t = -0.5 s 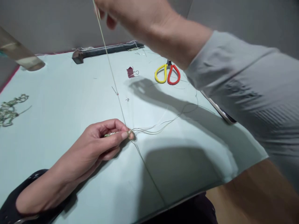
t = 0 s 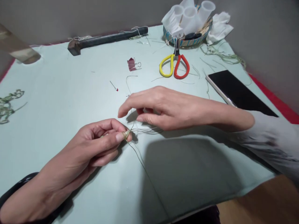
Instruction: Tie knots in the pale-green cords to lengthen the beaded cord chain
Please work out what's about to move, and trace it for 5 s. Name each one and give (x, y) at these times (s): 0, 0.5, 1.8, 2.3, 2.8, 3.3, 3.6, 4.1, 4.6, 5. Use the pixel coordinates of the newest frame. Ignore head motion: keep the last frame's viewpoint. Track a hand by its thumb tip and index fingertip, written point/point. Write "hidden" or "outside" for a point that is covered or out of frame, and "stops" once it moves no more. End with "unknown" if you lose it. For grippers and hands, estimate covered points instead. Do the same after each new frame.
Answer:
pale-green beaded cord chain: (122, 134) (118, 134) (116, 134) (115, 132) (116, 133) (120, 139) (120, 139) (118, 134) stops
left hand: (136, 133)/(126, 141) (134, 131)/(125, 143) (135, 128)/(131, 137) (133, 126)/(128, 136) (135, 127)/(132, 139) (135, 132)/(136, 149) (137, 131)/(136, 146) (134, 125)/(133, 142) (137, 129)/(129, 143) (134, 133)/(127, 145)
right hand: (141, 114)/(120, 121) (128, 119)/(132, 129) (133, 107)/(126, 108) (139, 139)/(146, 155) (145, 147)/(149, 169) (139, 121)/(129, 128) (135, 124)/(140, 134) (127, 122)/(133, 124) (132, 117)/(136, 120) (135, 111)/(136, 118)

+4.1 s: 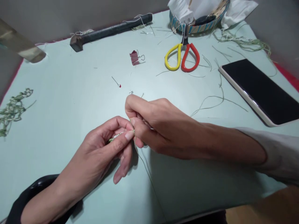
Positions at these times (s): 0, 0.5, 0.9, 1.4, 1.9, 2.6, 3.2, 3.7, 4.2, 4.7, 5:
pale-green beaded cord chain: (121, 134) (122, 134) (123, 134) (125, 133) (127, 131) (125, 131) (126, 130) (123, 134) (125, 129) (121, 131) (120, 131)
left hand: (137, 124)/(136, 141) (140, 128)/(132, 143) (137, 132)/(130, 144) (141, 131)/(133, 139) (139, 132)/(135, 133) (132, 118)/(132, 121) (135, 128)/(133, 135) (140, 132)/(133, 139) (130, 119)/(129, 124) (147, 129)/(137, 137) (145, 126)/(136, 136)
right hand: (130, 121)/(136, 123) (135, 114)/(139, 119) (138, 108)/(140, 116) (139, 108)/(141, 112) (139, 105)/(143, 111) (142, 117)/(146, 110) (142, 115)/(149, 117) (149, 111)/(147, 110) (146, 125)/(164, 143) (151, 133)/(163, 156) (143, 142)/(160, 166)

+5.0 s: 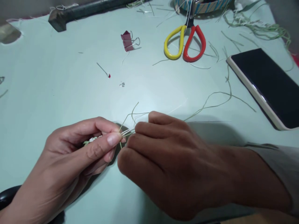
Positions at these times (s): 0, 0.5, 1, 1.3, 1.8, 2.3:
pale-green beaded cord chain: (98, 138) (100, 142) (105, 143) (102, 145) (117, 145) (118, 143)
left hand: (130, 133)/(121, 142) (119, 131)/(122, 130) (107, 146)/(107, 142) (118, 145)/(120, 141) (114, 140)/(117, 136) (122, 140)/(119, 146)
right hand: (129, 152)/(149, 180) (128, 119)/(131, 136) (134, 116)/(133, 148) (138, 121)/(148, 139) (137, 123)/(144, 141) (136, 125)/(150, 156)

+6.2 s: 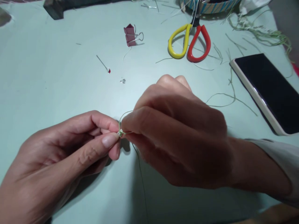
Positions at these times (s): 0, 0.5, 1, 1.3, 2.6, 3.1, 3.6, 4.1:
pale-green beaded cord chain: (119, 134) (120, 135) (102, 143) (101, 141) (101, 140) (103, 136) (104, 137) (97, 143)
right hand: (129, 115)/(126, 139) (112, 119)/(122, 134) (120, 123)/(118, 138) (129, 128)/(132, 143) (139, 132)/(147, 159) (137, 140)/(145, 167) (134, 117)/(138, 134) (133, 118)/(135, 138)

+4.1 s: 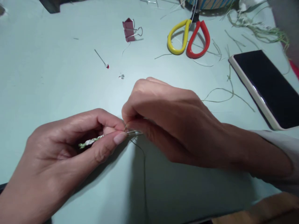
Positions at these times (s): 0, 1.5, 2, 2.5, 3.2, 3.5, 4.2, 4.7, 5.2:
pale-green beaded cord chain: (98, 138) (111, 131) (109, 129) (111, 130) (111, 120) (113, 117) (106, 76) (109, 77) (109, 77)
right hand: (133, 114)/(135, 133) (129, 131)/(138, 148) (116, 143)/(136, 150) (127, 134)/(133, 148) (129, 130)/(135, 141) (130, 126)/(132, 137) (115, 91)/(112, 98) (118, 92)/(117, 99) (119, 94)/(119, 101)

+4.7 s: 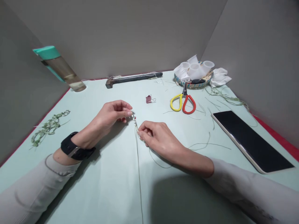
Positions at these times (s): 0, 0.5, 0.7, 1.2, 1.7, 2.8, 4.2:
left hand: (134, 108)/(131, 110) (137, 107)/(132, 110) (137, 108)/(133, 110) (137, 111)/(134, 111) (135, 114)/(137, 114) (124, 129)/(133, 121) (121, 149)/(134, 146)
right hand: (142, 133)/(141, 138) (142, 135)/(142, 140) (142, 134)/(142, 139) (142, 134)/(142, 139) (142, 134)/(142, 139) (156, 177)/(155, 179) (161, 152)/(168, 161)

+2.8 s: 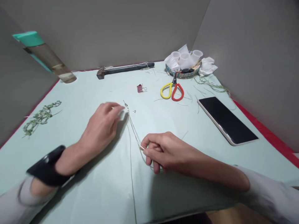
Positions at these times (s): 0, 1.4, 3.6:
left hand: (115, 116)/(125, 108) (113, 132)/(125, 130) unknown
right hand: (144, 154)/(144, 155) (150, 134)/(156, 141) (141, 137)/(134, 135)

